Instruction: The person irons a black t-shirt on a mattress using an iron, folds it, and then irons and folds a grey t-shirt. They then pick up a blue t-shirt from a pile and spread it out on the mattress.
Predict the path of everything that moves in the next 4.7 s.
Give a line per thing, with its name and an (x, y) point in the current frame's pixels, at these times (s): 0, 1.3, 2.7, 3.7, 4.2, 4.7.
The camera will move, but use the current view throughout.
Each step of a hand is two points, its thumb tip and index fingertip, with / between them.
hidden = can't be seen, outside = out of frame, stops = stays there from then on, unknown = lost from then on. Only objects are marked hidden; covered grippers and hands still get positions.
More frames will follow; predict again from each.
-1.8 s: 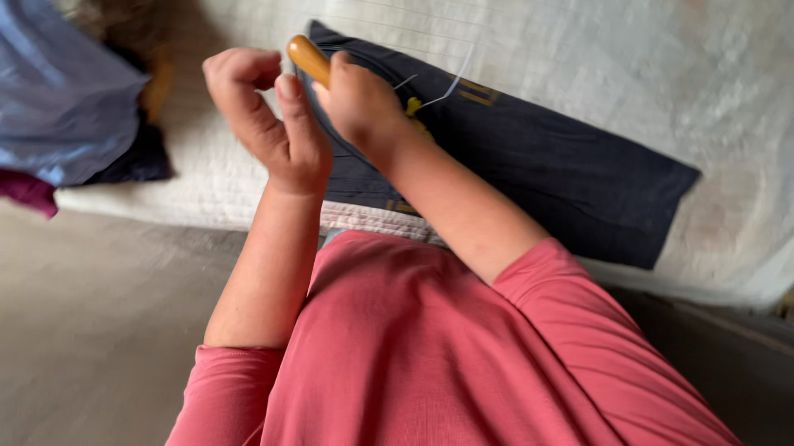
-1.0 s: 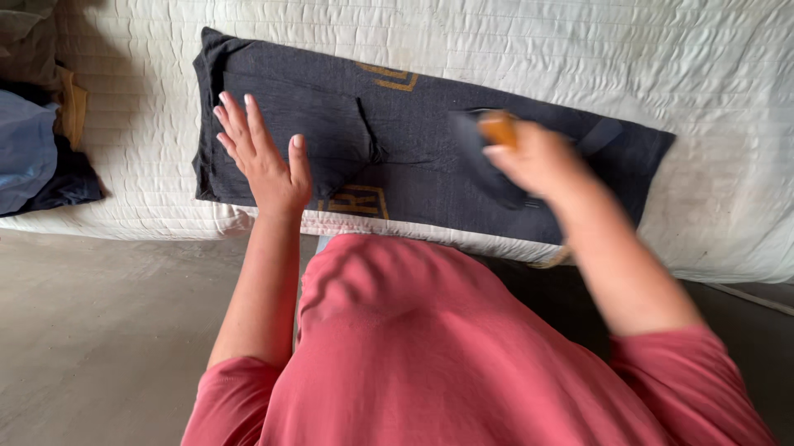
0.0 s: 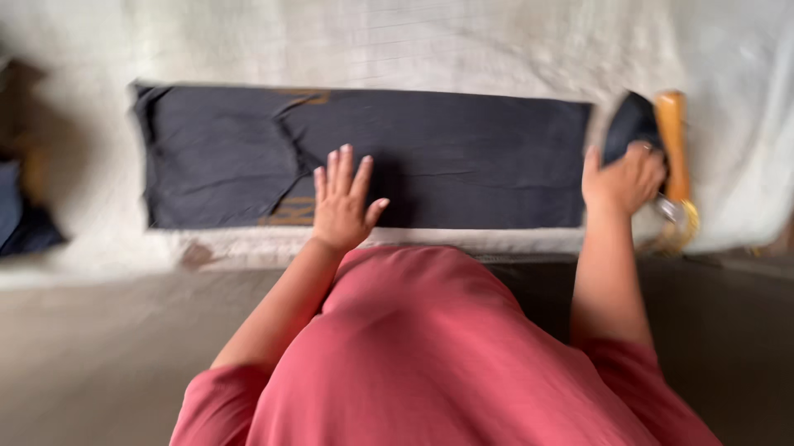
black iron with wooden handle: (645, 149) (645, 149) (397, 128) (341, 172) (511, 160) (631, 143)
dark grey t-shirt with gold print: (366, 157) (264, 155) (433, 129) (435, 137) (435, 137) (448, 139)
left hand: (386, 208)/(366, 168) (141, 154)/(105, 142) (343, 205)/(334, 205) (224, 213)/(221, 212) (371, 148)/(363, 119) (355, 96)/(365, 64)
right hand: (591, 154)/(635, 157) (368, 145)/(384, 143) (396, 121)/(410, 116) (343, 166)/(358, 153) (515, 160)/(545, 133) (592, 107)/(614, 69)

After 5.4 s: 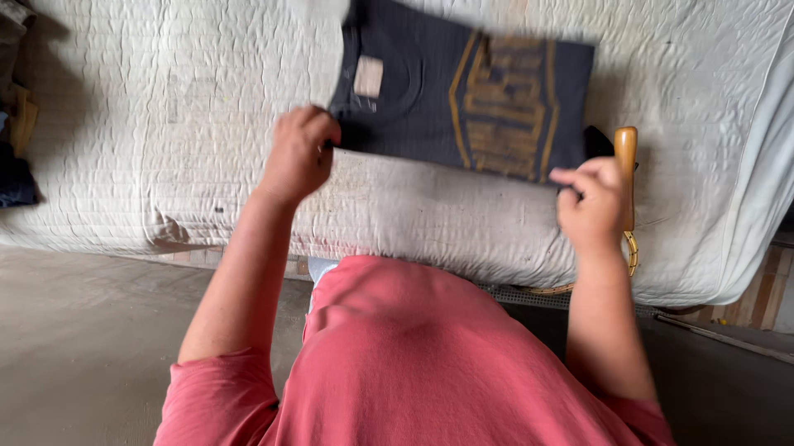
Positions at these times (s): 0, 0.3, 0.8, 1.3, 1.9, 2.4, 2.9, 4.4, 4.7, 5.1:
black iron with wooden handle: (613, 173) (613, 173) (446, 116) (471, 119) (330, 186) (561, 200) (597, 182) stops
dark grey t-shirt with gold print: (462, 97) (439, 142) (427, 147) (439, 145) (439, 145) (439, 145) (448, 149) outside stops
left hand: (325, 157)/(334, 151) (341, 199)/(324, 192) (336, 193)/(327, 192) (256, 215)/(249, 214) (190, 192)/(184, 197) (242, 178)/(241, 181) (356, 151)/(348, 138) outside outside outside
right hand: (572, 198)/(555, 185) (609, 190)/(644, 171) (457, 99)/(471, 120) (471, 93)/(491, 102) (315, 203)/(332, 183) (564, 194)/(587, 188) (536, 186)/(577, 186) (287, 105)/(294, 87) (258, 126)/(258, 117) (234, 171)/(227, 156)

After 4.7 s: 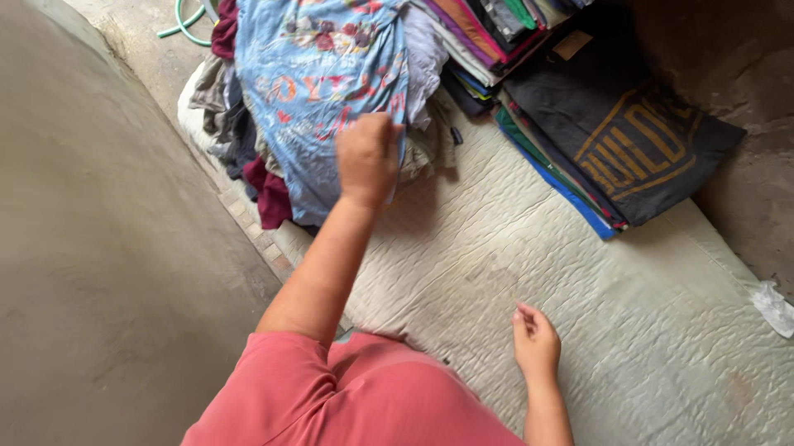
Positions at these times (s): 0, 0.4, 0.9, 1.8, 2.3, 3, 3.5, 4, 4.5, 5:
light blue printed t-shirt: (323, 93) (315, 106) outside (542, 386) outside outside outside (696, 394) (627, 342) (640, 372)
left hand: (398, 133)/(390, 135) (390, 158)/(382, 162) outside (515, 380)/(521, 345) (506, 341)/(528, 327) outside outside (540, 346)/(544, 313) (485, 299)/(475, 296) (456, 300)/(448, 312)
right hand: (519, 323)/(519, 313) (483, 344)/(485, 328) (592, 409)/(589, 395) outside outside outside unknown

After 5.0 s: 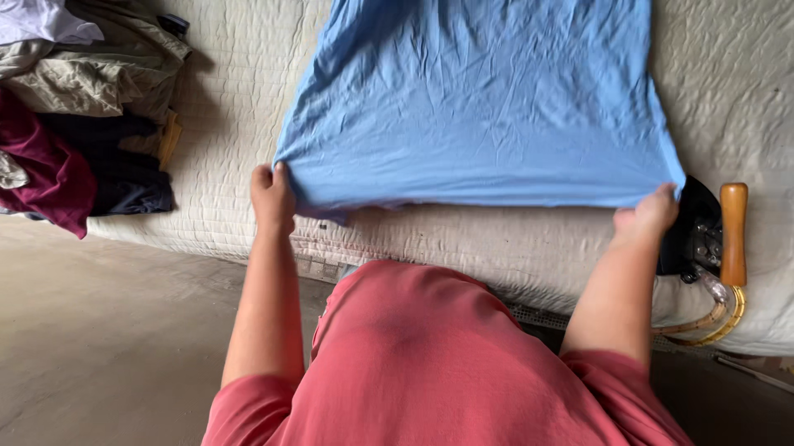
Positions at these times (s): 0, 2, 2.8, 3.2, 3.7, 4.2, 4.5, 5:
light blue printed t-shirt: (478, 105) (635, 27) (479, 165) (490, 181) (483, 146) (478, 154) (470, 140) (477, 161)
left hand: (277, 172)/(279, 187) (129, 5)/(138, 31) (330, 242)/(313, 242) (333, 141)/(323, 135) (334, 13)/(339, 19) unknown

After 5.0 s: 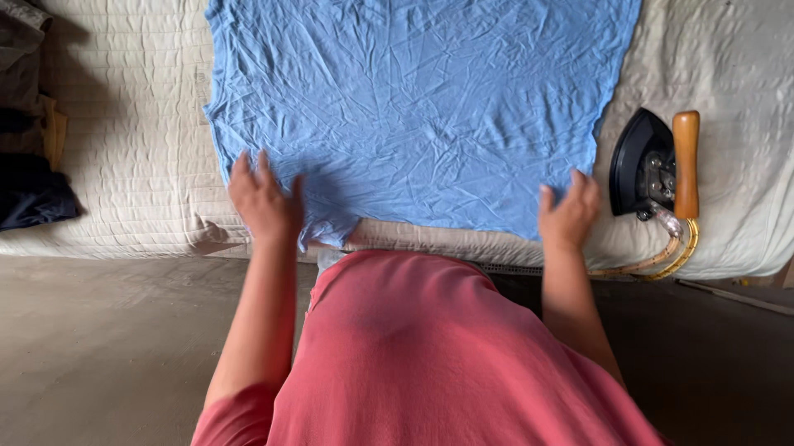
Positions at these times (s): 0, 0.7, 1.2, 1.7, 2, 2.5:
black iron with wooden handle: (653, 167) (636, 157) (232, 122) (537, 178) (509, 184) (435, 179)
light blue printed t-shirt: (416, 111) (418, 95) (380, 77) (393, 107) (396, 110) (402, 122)
left hand: (298, 184)/(261, 163) (237, 183)/(225, 188) (226, 190)/(217, 194) (231, 192)/(223, 200) (248, 224)/(248, 228) (228, 218)/(232, 219)
right hand: (549, 198)/(578, 182) (652, 130)/(671, 156) (210, 124)/(238, 121) (538, 149)/(551, 156) (510, 162)/(519, 180) (416, 174)/(436, 170)

